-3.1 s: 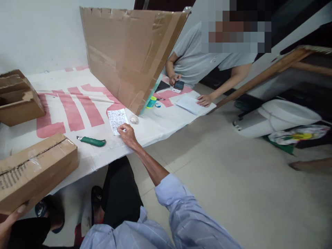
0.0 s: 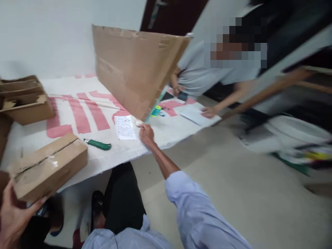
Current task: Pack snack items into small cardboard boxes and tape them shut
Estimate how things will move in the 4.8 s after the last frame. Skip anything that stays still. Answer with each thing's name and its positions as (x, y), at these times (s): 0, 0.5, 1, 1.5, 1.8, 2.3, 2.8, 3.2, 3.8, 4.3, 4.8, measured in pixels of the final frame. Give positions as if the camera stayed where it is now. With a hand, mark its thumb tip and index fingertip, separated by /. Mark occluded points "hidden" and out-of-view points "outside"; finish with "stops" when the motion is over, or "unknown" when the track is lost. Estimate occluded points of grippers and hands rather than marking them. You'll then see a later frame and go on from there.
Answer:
small cardboard box: (50, 168) (65, 168) (60, 173) (60, 174) (63, 172) (63, 171) (62, 174) (63, 172) (60, 171) (62, 173) (62, 174)
green utility knife: (99, 145) (99, 145) (99, 145) (99, 145) (99, 145) (89, 137) (64, 159) (102, 126) hidden hidden hidden
left hand: (52, 193)/(24, 174) (55, 203)/(32, 177) (51, 197)/(35, 182) (53, 196)/(41, 177) (54, 196)/(41, 177) (53, 196)/(41, 178) (53, 197)/(41, 178) (53, 196)/(38, 173) (51, 198)/(34, 170) (52, 195)/(37, 171) (49, 194)/(40, 172)
right hand: (142, 128)/(139, 128) (94, 149)/(90, 149) (70, 169)/(67, 168) (64, 171)/(62, 170) (93, 143)/(95, 143) (90, 139)/(93, 144) (63, 161)/(68, 157) (99, 130)/(101, 129) (67, 151)/(57, 141) (55, 152)/(56, 155) (55, 157)/(53, 158)

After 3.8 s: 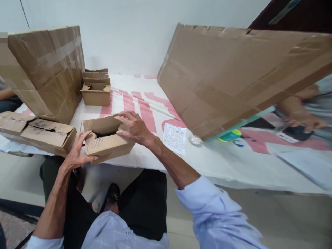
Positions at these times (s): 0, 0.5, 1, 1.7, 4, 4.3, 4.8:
left hand: (97, 157)/(92, 132) (98, 155)/(95, 134) (97, 153)/(96, 135) (97, 150)/(94, 132) (98, 146)/(96, 128) (98, 150)/(91, 126) (98, 156)/(89, 127)
right hand: (118, 129)/(113, 118) (110, 126)/(109, 129) (110, 129)/(107, 129) (156, 106)/(155, 110) (194, 136)/(194, 134) (193, 140)/(195, 141) (139, 134)/(137, 128)

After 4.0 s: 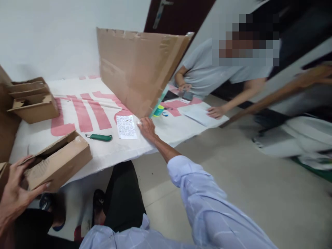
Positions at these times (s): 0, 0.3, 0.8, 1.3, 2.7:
small cardboard box: (58, 163) (60, 162) (63, 164) (65, 169) (67, 161)
green-lidded snack jar: hidden hidden hidden (66, 166) (52, 158)
left hand: (48, 179)/(39, 159) (51, 183)/(34, 158) (53, 190)/(33, 160) (54, 194)/(36, 161) (53, 183)/(29, 151)
right hand: (139, 124)/(139, 123) (140, 128)/(142, 128) (91, 145)/(88, 139) (83, 179)/(84, 180) (67, 167)/(55, 148)

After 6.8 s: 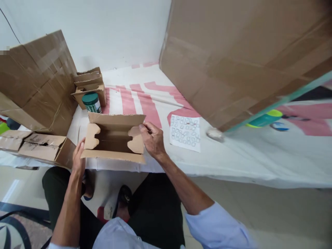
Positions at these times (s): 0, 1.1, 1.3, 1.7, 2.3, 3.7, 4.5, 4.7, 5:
small cardboard box: (115, 138) (88, 122) (87, 121) (86, 112) (86, 109) stops
small cardboard box: (47, 149) (47, 149) (47, 149) (47, 149) (47, 149) (95, 161) (98, 176) (100, 179) (99, 184)
left hand: (84, 142)/(85, 139) (103, 139)/(97, 131) (101, 133)/(94, 131) (98, 122)/(91, 122) (108, 125)/(104, 119) (79, 172)/(75, 147) (83, 193)/(75, 160) (86, 197)/(76, 163) (85, 197)/(79, 167)
right hand: (139, 125)/(139, 131) (108, 124)/(110, 120) (105, 136)/(104, 130) (110, 145)/(108, 142) (111, 145)/(109, 144) (116, 167)/(112, 139) (119, 159)/(118, 143) (120, 157)/(121, 141) (118, 158)/(116, 156)

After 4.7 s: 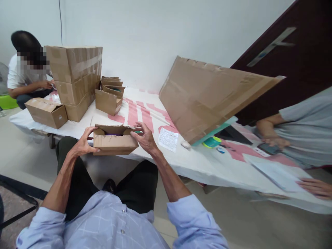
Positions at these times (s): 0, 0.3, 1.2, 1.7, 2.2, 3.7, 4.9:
small cardboard box: (114, 141) (114, 142) (114, 142) (112, 138) (107, 131) (107, 131) (108, 126)
crumpled ball of clear tape: (186, 145) (186, 145) (186, 145) (186, 145) hidden hidden (190, 131)
left hand: (100, 150)/(98, 128) (100, 150)/(99, 131) (98, 146)/(99, 132) (100, 143)/(98, 127) (99, 134)/(94, 119) (100, 135)/(94, 119) (101, 129)/(93, 114)
right hand: (130, 132)/(132, 123) (130, 131)/(128, 130) (132, 121)/(133, 126) (149, 116)/(147, 121) (193, 128)/(186, 130) (187, 139)/(184, 139) (183, 133)/(187, 125)

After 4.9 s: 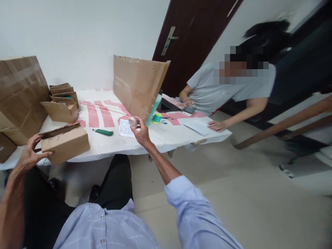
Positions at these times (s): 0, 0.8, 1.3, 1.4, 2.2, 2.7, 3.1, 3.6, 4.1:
crumpled ball of clear tape: (133, 122) (76, 179) (64, 185) (63, 183) (63, 185) (63, 186) (57, 186) (68, 178) (77, 176)
left hand: (53, 151)/(43, 137) (72, 185)/(67, 175) (66, 180)/(66, 169) (63, 178)/(66, 170) (52, 184)/(72, 169) (52, 190)/(67, 165) (62, 184)/(65, 169) (70, 179)/(76, 165) (78, 180)/(86, 162)
right hand: (131, 126)/(132, 118) (78, 185)/(70, 169) (67, 190)/(56, 173) (63, 196)/(58, 171) (59, 193)/(62, 179) (65, 189)/(66, 182) (62, 188)/(63, 176) (66, 179)/(64, 179) (74, 183)/(72, 175)

